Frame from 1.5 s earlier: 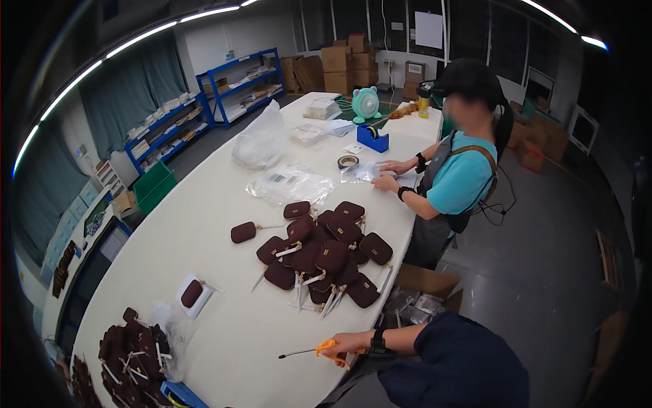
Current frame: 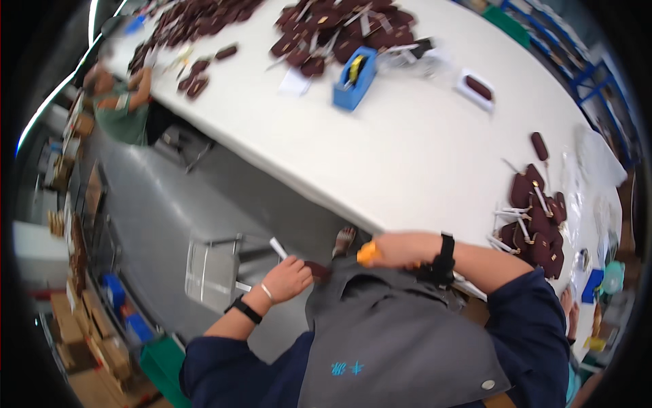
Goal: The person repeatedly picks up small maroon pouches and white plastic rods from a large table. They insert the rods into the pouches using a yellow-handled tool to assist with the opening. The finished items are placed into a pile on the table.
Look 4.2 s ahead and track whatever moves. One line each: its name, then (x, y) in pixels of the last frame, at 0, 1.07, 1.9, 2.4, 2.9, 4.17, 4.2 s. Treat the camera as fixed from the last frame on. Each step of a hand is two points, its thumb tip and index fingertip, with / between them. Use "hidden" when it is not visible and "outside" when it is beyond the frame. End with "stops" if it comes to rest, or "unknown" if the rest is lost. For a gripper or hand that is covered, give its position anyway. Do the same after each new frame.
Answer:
yellow-handled air blow gun: (368, 252) (496, 316) (475, 273) (464, 265) (474, 266) (396, 260) (390, 268)
left hand: (305, 283)/(305, 281) (465, 142)/(463, 139) outside unknown
right hand: (372, 258)/(389, 257) (498, 312)/(492, 310) (471, 272)/(465, 275) (458, 253)/(453, 262) (469, 255)/(463, 260) (398, 270)/(412, 261) (395, 275)/(408, 265)

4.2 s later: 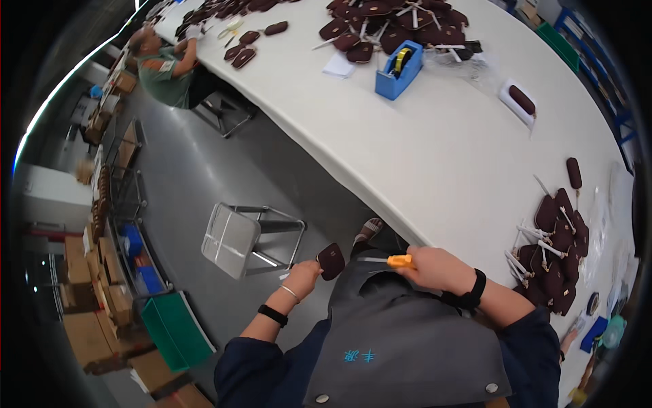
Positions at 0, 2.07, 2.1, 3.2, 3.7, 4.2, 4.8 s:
yellow-handled air blow gun: (399, 261) (493, 282) (492, 282) (486, 209) (383, 239) (397, 230) (513, 322)
maroon pouch with white strap: hidden (414, 24) (412, 22) (372, 67) (327, 246) (336, 265) (480, 248)
left hand: (319, 271)/(318, 271) (408, 30)/(405, 29) (406, 27)/(402, 26) (354, 73)/(355, 81) (311, 251)/(310, 255) (323, 270)/(325, 268) (470, 228)/(471, 228)
right hand: (403, 269)/(418, 261) (489, 278)/(487, 273) (489, 277)/(486, 273) (478, 210)/(477, 217) (387, 240)/(403, 233) (396, 250)/(409, 239) (511, 320)/(506, 315)

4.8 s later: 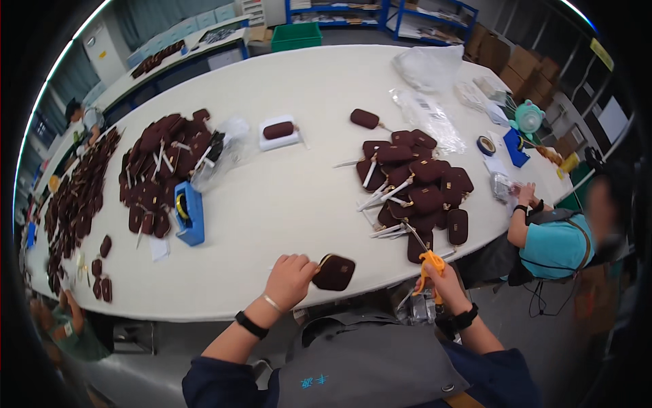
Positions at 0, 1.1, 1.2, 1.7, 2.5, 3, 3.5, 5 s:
yellow-handled air blow gun: (432, 261) (361, 268) (347, 268) (348, 272) (314, 266) (274, 319) (304, 317) (369, 264)
maroon pouch with white strap: hidden (145, 198) (145, 198) (156, 175) (152, 241) (238, 362) (277, 359) hidden
left hand: (313, 272)/(313, 270) (189, 195)/(191, 197) (163, 199)/(165, 199) (156, 186)/(161, 184) (163, 262)/(164, 263) (255, 371)/(255, 379) (276, 375)/(274, 375) (148, 228)/(150, 230)
right hand: (426, 265)/(422, 264) (353, 272)/(354, 274) (339, 272)/(342, 273) (339, 279)/(341, 278) (304, 275)/(313, 276) (280, 331)/(289, 315) (306, 322)/(314, 306) (362, 265)/(364, 270)

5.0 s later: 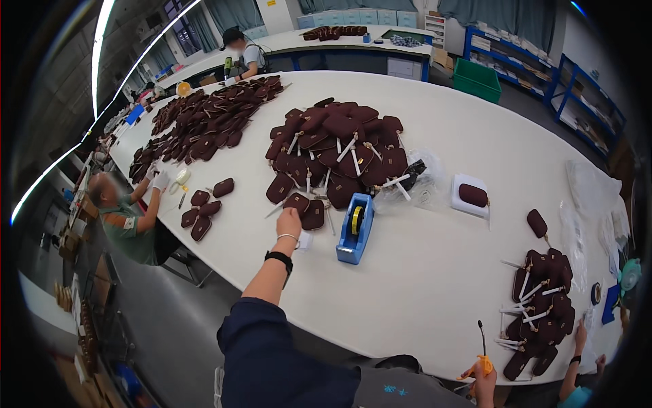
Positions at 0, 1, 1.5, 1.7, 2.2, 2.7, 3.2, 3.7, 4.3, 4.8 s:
yellow-handled air blow gun: (485, 364) (476, 347) (476, 355) (473, 358) (465, 359) (450, 358) (396, 399) (469, 370) outside (484, 382)
maroon pouch with white strap: (296, 204) (294, 212) (292, 221) (295, 218) (296, 253) (299, 302) (354, 407) (393, 389) (569, 308) hidden
left hand: (296, 209)/(296, 211) (273, 215)/(274, 212) (281, 239)/(277, 235) (284, 237)/(280, 237) (274, 229)/(274, 233) (283, 316)/(285, 326) outside (373, 395)/(370, 395) (533, 336)/(542, 321) (409, 252)/(409, 248)
right hand: (481, 363)/(476, 365) (471, 345)/(465, 351) (468, 353)/(468, 351) (465, 357)/(464, 354) (458, 359)/(456, 364) (442, 365)/(446, 365) (402, 401)/(410, 388) (468, 378)/(471, 375) outside (478, 382)/(476, 378)

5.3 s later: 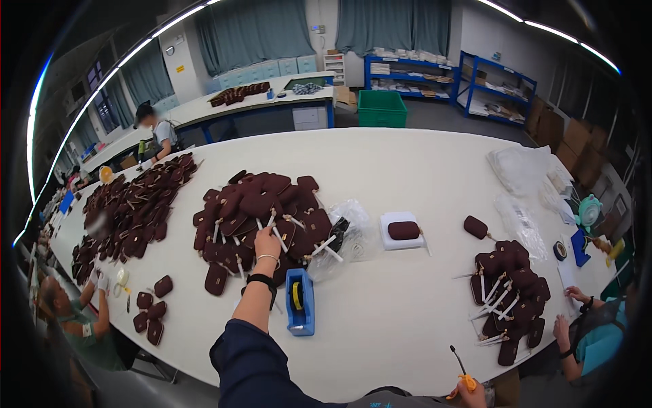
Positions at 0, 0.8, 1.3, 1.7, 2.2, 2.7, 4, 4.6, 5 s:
yellow-handled air blow gun: (468, 382) (460, 376) (454, 365) (420, 362) outside outside (482, 374) (461, 371) (451, 370)
maroon pouch with white strap: hidden (268, 211) (249, 229) (268, 313) outside outside (473, 246) stops
left hand: (274, 235)/(272, 227) (262, 221)/(260, 221) (241, 240)/(240, 242) (252, 337)/(258, 346) outside outside (279, 299)/(280, 297) (247, 263)/(241, 260) (246, 261)/(242, 262)
right hand: (462, 385)/(459, 381) (451, 381)/(450, 385) (451, 377)/(449, 381) (435, 377)/(432, 377) outside outside/(436, 407) (476, 375)/(474, 375) (454, 374)/(451, 369) (445, 372)/(441, 378)

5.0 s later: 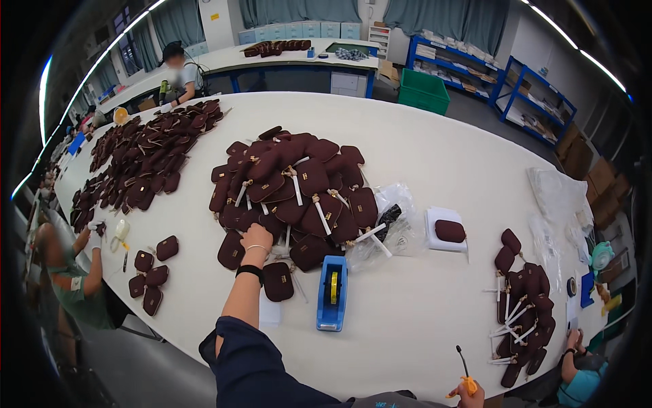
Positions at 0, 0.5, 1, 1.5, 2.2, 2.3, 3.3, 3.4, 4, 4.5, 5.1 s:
yellow-handled air blow gun: (469, 385) (474, 387) outside outside (530, 389) (532, 392) (489, 391) (486, 395) (482, 381) outside outside
maroon pouch with white strap: (269, 226) (276, 232) outside outside (526, 344) (539, 325) hidden hidden hidden hidden hidden
maroon pouch with white strap: (312, 177) (312, 177) (312, 177) hidden hidden hidden (311, 176) (309, 174) (316, 222) outside outside
left hand: (264, 232)/(259, 231) (263, 240)/(266, 250) outside outside (510, 352)/(503, 350) (530, 328)/(523, 325) (313, 196)/(303, 199) (314, 191)/(303, 199) (295, 240)/(304, 245) outside outside
right hand: (464, 386)/(456, 391) (464, 387)/(463, 384) outside outside (528, 388)/(523, 389) (529, 391)/(524, 392) (485, 390)/(478, 395) (480, 392)/(475, 396) (475, 381)/(472, 379) outside outside/(455, 405)

